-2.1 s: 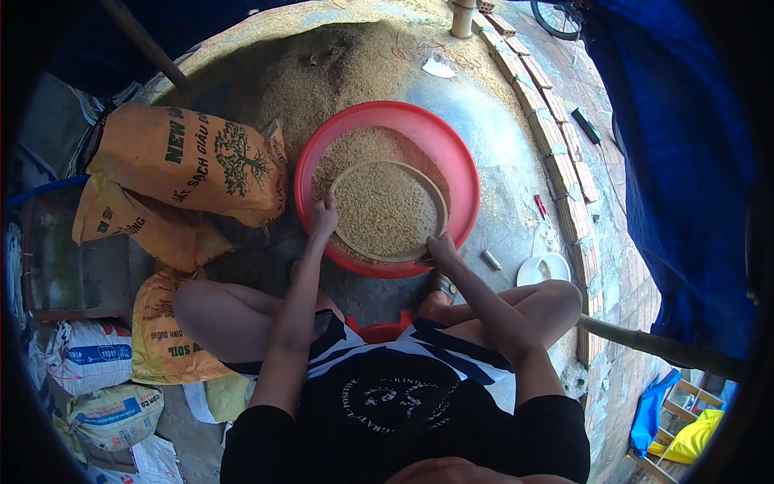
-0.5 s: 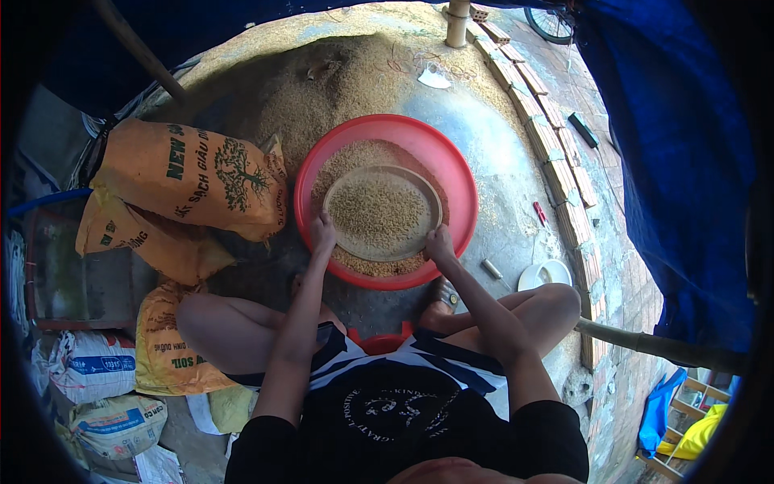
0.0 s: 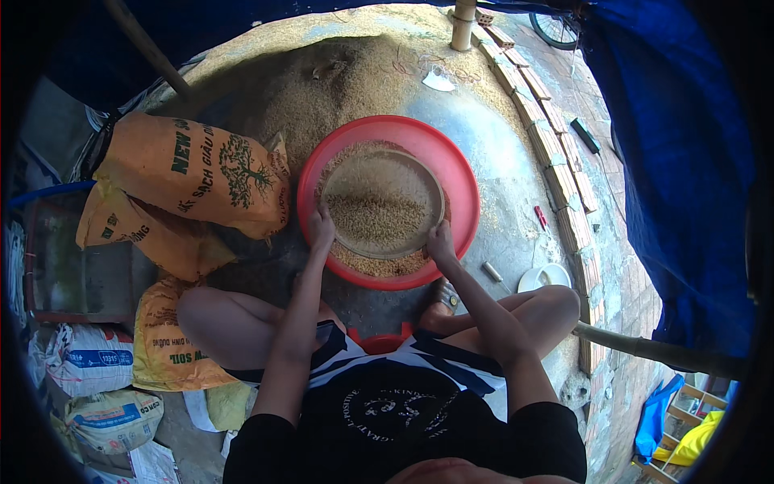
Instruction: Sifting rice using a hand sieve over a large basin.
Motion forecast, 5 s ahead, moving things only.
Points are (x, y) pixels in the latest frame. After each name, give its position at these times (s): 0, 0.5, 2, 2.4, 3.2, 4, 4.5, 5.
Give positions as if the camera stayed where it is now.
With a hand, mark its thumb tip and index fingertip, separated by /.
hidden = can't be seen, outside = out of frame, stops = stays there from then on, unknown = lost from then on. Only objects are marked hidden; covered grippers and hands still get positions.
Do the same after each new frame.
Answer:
round woven bamboo sieve: (382, 204) (381, 181) (386, 189) (387, 218) (388, 171) (383, 180) (386, 166) (387, 188)
left hand: (320, 202)/(324, 205) (317, 193)/(323, 200) (321, 192)/(326, 201) (328, 210)/(330, 218) (318, 186)/(323, 196) (315, 185)/(321, 192) (310, 181)/(318, 187) (324, 193)/(326, 202)
right hand: (433, 224)/(435, 224) (439, 215)/(443, 212) (428, 236)/(432, 227) (430, 240)/(432, 239) (438, 219)/(441, 213) (435, 218)/(437, 218) (440, 215)/(440, 214) (436, 229)/(434, 230)

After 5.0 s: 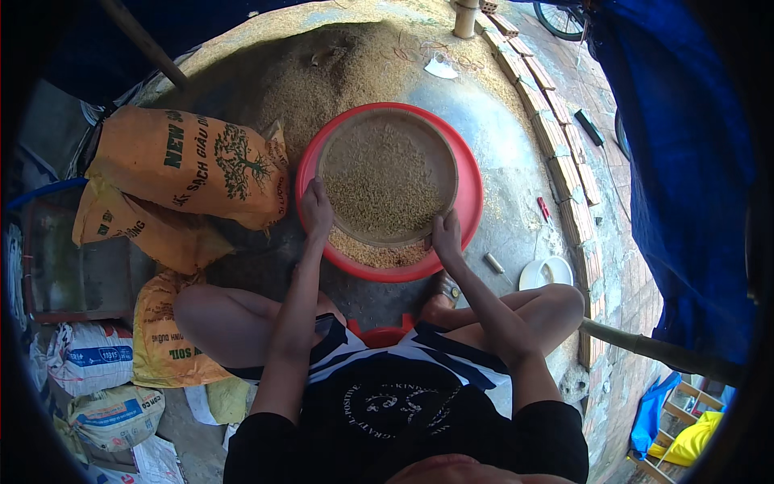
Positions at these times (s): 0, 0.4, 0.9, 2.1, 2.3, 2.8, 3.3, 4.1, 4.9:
round woven bamboo sieve: (387, 177) (388, 213) (385, 223) (388, 185) (387, 160) (384, 159) (385, 176) (390, 156) (384, 214)
left hand: (322, 182)/(324, 191) (330, 199)/(329, 210) (328, 200)/(328, 209) (325, 185)/(327, 194) (309, 171)/(317, 174) (307, 169)/(314, 179) (319, 181)/(323, 188) (312, 169)/(319, 179) (326, 199)/(326, 208)
right hand: (438, 219)/(435, 220) (433, 235)/(430, 237) (417, 257)/(412, 257) (438, 221)/(435, 219) (436, 213)/(438, 209) (436, 209)/(436, 208) (438, 211)/(434, 214) (443, 205)/(441, 203) (421, 243)/(415, 246)

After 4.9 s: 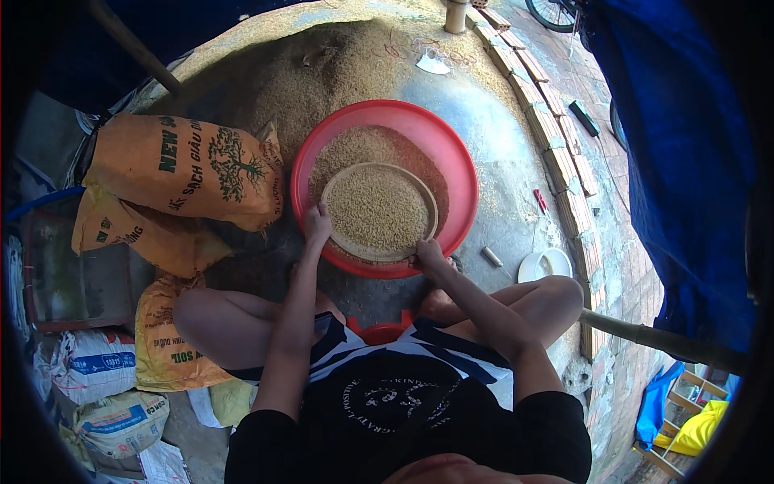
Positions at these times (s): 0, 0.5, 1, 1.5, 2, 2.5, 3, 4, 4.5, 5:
round woven bamboo sieve: (379, 212) (381, 193) (381, 188) (381, 160) (383, 159) (380, 179) (379, 202) (377, 159) (379, 161) (362, 196)
left hand: (321, 199)/(322, 208) (326, 191)/(326, 192) (321, 188)/(324, 194) (309, 176)/(315, 185) (310, 174)/(316, 178) (316, 186)/(319, 195) (320, 196)/(321, 207) (308, 173)/(314, 181) (312, 173)/(318, 185) (299, 188)/(309, 196)
right hand: (416, 240)/(411, 243) (423, 226)/(421, 228) (429, 214)/(431, 214) (434, 208)/(436, 205) (436, 204)/(439, 201) (428, 213)/(432, 214) (421, 224)/(424, 225) (431, 200)/(430, 199) (431, 206)/(428, 204) (399, 229)/(397, 226)

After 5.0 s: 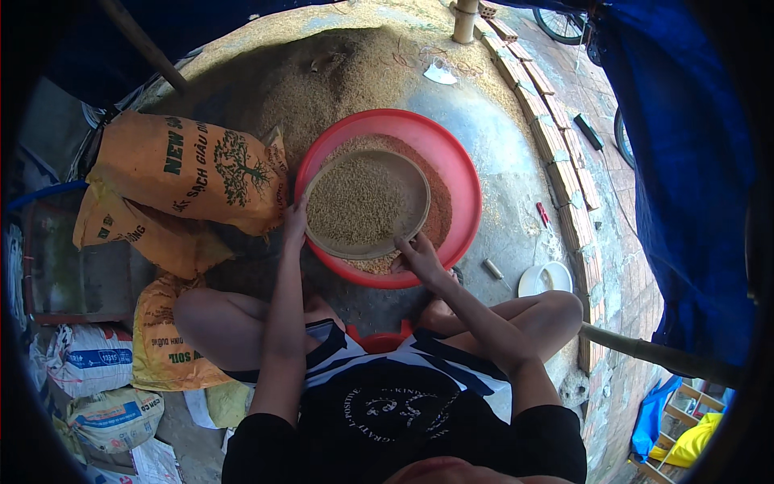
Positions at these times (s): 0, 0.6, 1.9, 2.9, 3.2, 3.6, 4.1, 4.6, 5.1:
round woven bamboo sieve: (366, 203) (389, 192) (384, 159) (387, 183) (383, 196) (386, 158) (382, 182) (378, 197) (384, 206)
left hand: (304, 193)/(314, 201) (336, 191)/(334, 200) (312, 182)/(320, 184) (326, 195)/(326, 198) (325, 195)/(326, 200) (317, 181)/(322, 184) (321, 192)/(323, 201) (316, 195)/(315, 205) (324, 200)/(326, 209)
right hand: (403, 238)/(401, 235) (434, 221)/(429, 226) (436, 210)/(438, 211) (434, 218)/(437, 222) (431, 220)/(435, 224) (437, 209)/(441, 207) (429, 222)/(434, 223) (419, 225)/(422, 229) (428, 228)/(427, 231)

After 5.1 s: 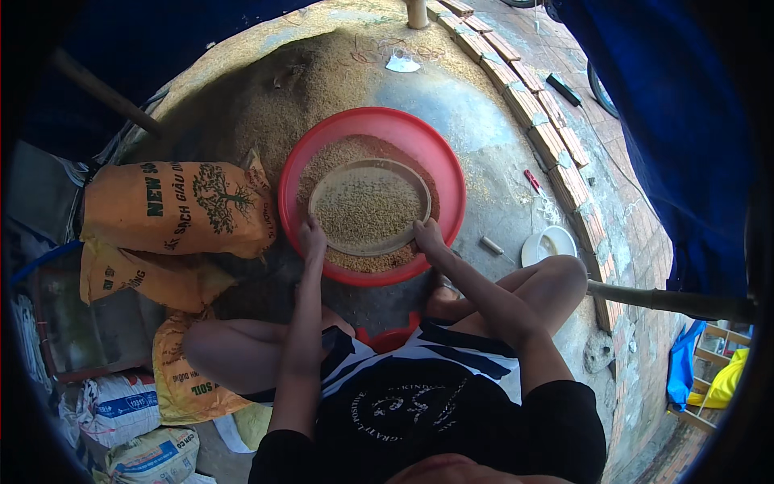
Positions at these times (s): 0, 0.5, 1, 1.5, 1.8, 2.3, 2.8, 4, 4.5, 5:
round woven bamboo sieve: (369, 207) (367, 210) (369, 205) (362, 165) (367, 202) (364, 204) (363, 192) (357, 193) (355, 191) (355, 198)
left hand: (310, 212)/(313, 221) (308, 215)/(312, 222) (315, 211)/(316, 219) (298, 198)/(305, 202) (309, 211)/(313, 218) (306, 211)/(310, 221) (304, 207)/(311, 216) (297, 205)/(303, 213) (289, 198)/(296, 204) (289, 209)/(300, 216)
right hand: (415, 220)/(416, 223) (411, 227)/(410, 227) (413, 226)/(412, 230) (419, 204)/(422, 202) (416, 219)/(416, 218) (413, 218)/(415, 218) (416, 212)/(417, 211) (417, 201)/(420, 195) (419, 206)/(420, 208) (418, 203)/(421, 204)

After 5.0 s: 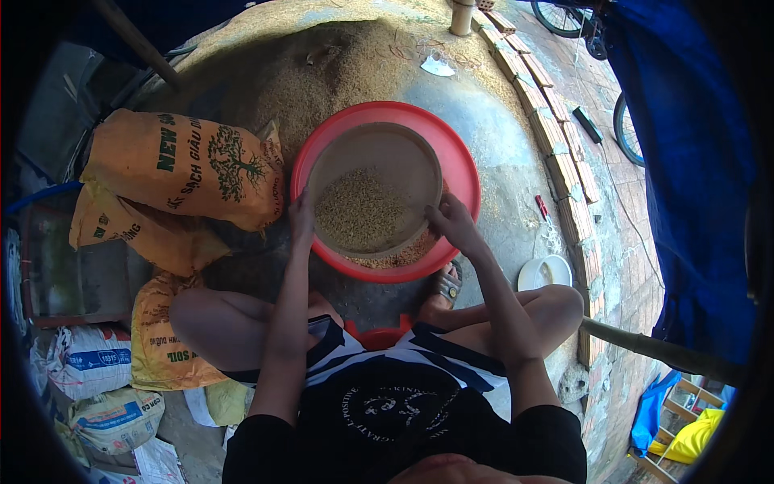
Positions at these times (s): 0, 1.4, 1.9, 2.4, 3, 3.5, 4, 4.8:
round woven bamboo sieve: (374, 189) (379, 185) (398, 171) (391, 172) (387, 91) (167, 50) (159, 67) (149, 50)
orange sack with green tree print: (189, 166) (189, 166) (189, 166) (196, 163) (213, 166) (205, 173) (211, 166) (209, 163)
left hand: (303, 187)/(313, 196) (313, 177)/(316, 173) (323, 173)/(298, 158) (104, 88)/(92, 100) (190, 154)/(169, 103) (186, 181)/(175, 150) (102, 157)/(109, 147) (118, 182)/(110, 172)
right hand: (437, 207)/(439, 208) (422, 218)/(419, 226) (430, 207)/(426, 210) (424, 202)/(425, 206) (440, 128)/(441, 130) (238, 37)/(245, 38) (209, 57)/(215, 56) (203, 37)/(211, 35)

